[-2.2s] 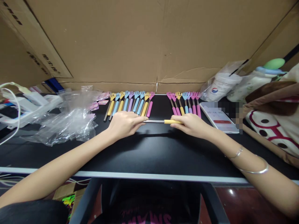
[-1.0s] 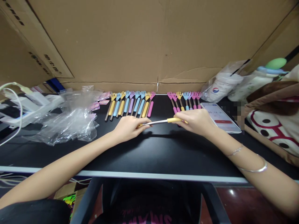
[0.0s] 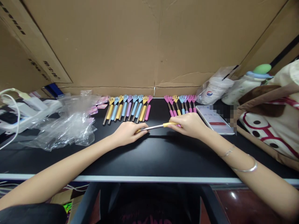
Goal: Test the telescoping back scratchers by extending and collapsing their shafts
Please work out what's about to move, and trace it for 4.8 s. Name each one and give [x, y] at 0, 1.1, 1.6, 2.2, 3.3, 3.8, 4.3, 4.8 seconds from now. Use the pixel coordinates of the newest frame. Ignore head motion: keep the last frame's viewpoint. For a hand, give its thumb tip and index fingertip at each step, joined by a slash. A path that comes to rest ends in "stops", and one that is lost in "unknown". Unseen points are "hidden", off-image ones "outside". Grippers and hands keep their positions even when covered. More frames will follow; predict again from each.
yellow telescoping back scratcher: [159, 126] [159, 126] [159, 127] [157, 125] [158, 126] [158, 126] [157, 125] [153, 122]
left hand: [147, 132]/[147, 130] [146, 132]/[146, 130] [146, 131]/[146, 131] [144, 127]/[143, 123] [146, 128]/[146, 126] [146, 129]/[147, 126] [145, 128]/[145, 124] [141, 123]/[140, 120]

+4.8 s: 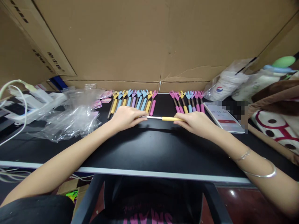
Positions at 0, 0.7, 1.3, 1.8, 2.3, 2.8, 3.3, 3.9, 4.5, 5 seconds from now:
yellow telescoping back scratcher: [158, 118] [159, 118] [160, 120] [163, 123] [163, 128] stops
left hand: [146, 118]/[145, 115] [148, 120]/[146, 116] [146, 122]/[147, 118] [140, 124]/[144, 120] [142, 133]/[145, 125] [140, 131]/[145, 125] [141, 130]/[145, 125] [141, 131]/[145, 125] [140, 131]/[144, 125] [139, 132]/[142, 124]
right hand: [175, 121]/[179, 122] [174, 120]/[179, 120] [176, 122]/[180, 120] [187, 128]/[187, 126] [187, 131]/[189, 129] [190, 130]/[190, 129] [185, 128]/[187, 128] [187, 125]/[190, 126] [188, 128]/[191, 128] [188, 131]/[191, 130]

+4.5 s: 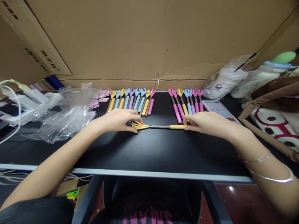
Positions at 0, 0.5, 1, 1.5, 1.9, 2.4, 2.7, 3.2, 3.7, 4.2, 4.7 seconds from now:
left hand: [138, 131]/[142, 124] [137, 132]/[140, 123] [136, 132]/[140, 123] [137, 131]/[140, 123] [138, 131]/[140, 123] [138, 131]/[140, 123] [138, 131]/[140, 123] [139, 131]/[140, 123] [139, 130]/[140, 124] [135, 126]/[139, 122] [149, 125]/[147, 123]
right hand: [187, 127]/[189, 127] [186, 129]/[190, 129] [186, 129]/[189, 129] [186, 129]/[190, 129] [186, 129]/[190, 128] [186, 129]/[190, 129] [186, 130]/[190, 129] [186, 130]/[190, 129] [186, 129]/[189, 129] [176, 131]/[176, 131] [167, 126]/[169, 124]

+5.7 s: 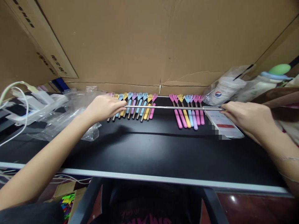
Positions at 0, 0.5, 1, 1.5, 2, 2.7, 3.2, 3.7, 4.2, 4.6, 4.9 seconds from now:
yellow telescoping back scratcher: [173, 108] [173, 107] [171, 104] [171, 105] [170, 106] [171, 116] [166, 124] [170, 111] [171, 110] [169, 119] [170, 124]
left hand: [126, 108]/[118, 109] [113, 105]/[107, 105] [91, 100]/[87, 104] [89, 100]/[87, 103] [95, 103]/[95, 103] [127, 115]/[121, 115] [152, 124]/[145, 124] [119, 108]/[114, 112] [91, 106]/[86, 111] [140, 117]/[134, 119] [155, 124]/[149, 124]
right hand: [221, 111]/[225, 110] [231, 112]/[236, 111] [246, 112]/[249, 106] [243, 114]/[250, 111] [239, 115]/[245, 116] [210, 120]/[220, 123] [175, 126]/[182, 126] [214, 116]/[226, 119] [242, 119]/[248, 120] [193, 122]/[200, 124] [179, 126]/[185, 127]

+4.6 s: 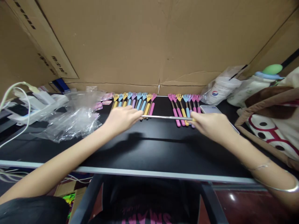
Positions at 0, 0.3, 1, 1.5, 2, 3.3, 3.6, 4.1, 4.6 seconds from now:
yellow telescoping back scratcher: [168, 118] [168, 122] [169, 110] [172, 106] [169, 116] [169, 109] [167, 116] [170, 119] [169, 111]
left hand: [139, 115]/[134, 117] [154, 123]/[149, 123] [87, 106]/[81, 110] [95, 105]/[90, 109] [143, 118]/[136, 117] [93, 106]/[89, 110] [132, 116]/[126, 117] [149, 118]/[143, 119] [91, 106]/[82, 109]
right hand: [191, 120]/[198, 122] [177, 123]/[183, 125] [241, 117]/[248, 118] [239, 114]/[245, 114] [192, 119]/[199, 120] [236, 119]/[240, 119] [197, 120]/[202, 121] [182, 120]/[186, 121] [237, 120]/[241, 120]

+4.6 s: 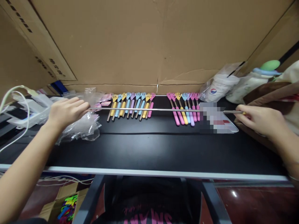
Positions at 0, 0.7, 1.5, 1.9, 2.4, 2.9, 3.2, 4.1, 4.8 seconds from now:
yellow telescoping back scratcher: [167, 110] [169, 111] [170, 117] [170, 109] [168, 110] [166, 108] [168, 116] [168, 112] [167, 114]
left hand: [90, 107]/[81, 111] [111, 112]/[107, 113] [143, 117]/[134, 117] [114, 108]/[106, 109] [89, 109]/[82, 111] [106, 106]/[100, 107] [149, 116]/[141, 117] [98, 112]/[90, 113] [93, 113]/[86, 114]
right hand: [236, 117]/[240, 117] [218, 113]/[220, 113] [189, 117]/[193, 118] [219, 107]/[229, 111] [234, 111]/[239, 112] [214, 109]/[223, 113] [179, 115]/[181, 117] [229, 115]/[235, 117] [235, 119]/[238, 118]

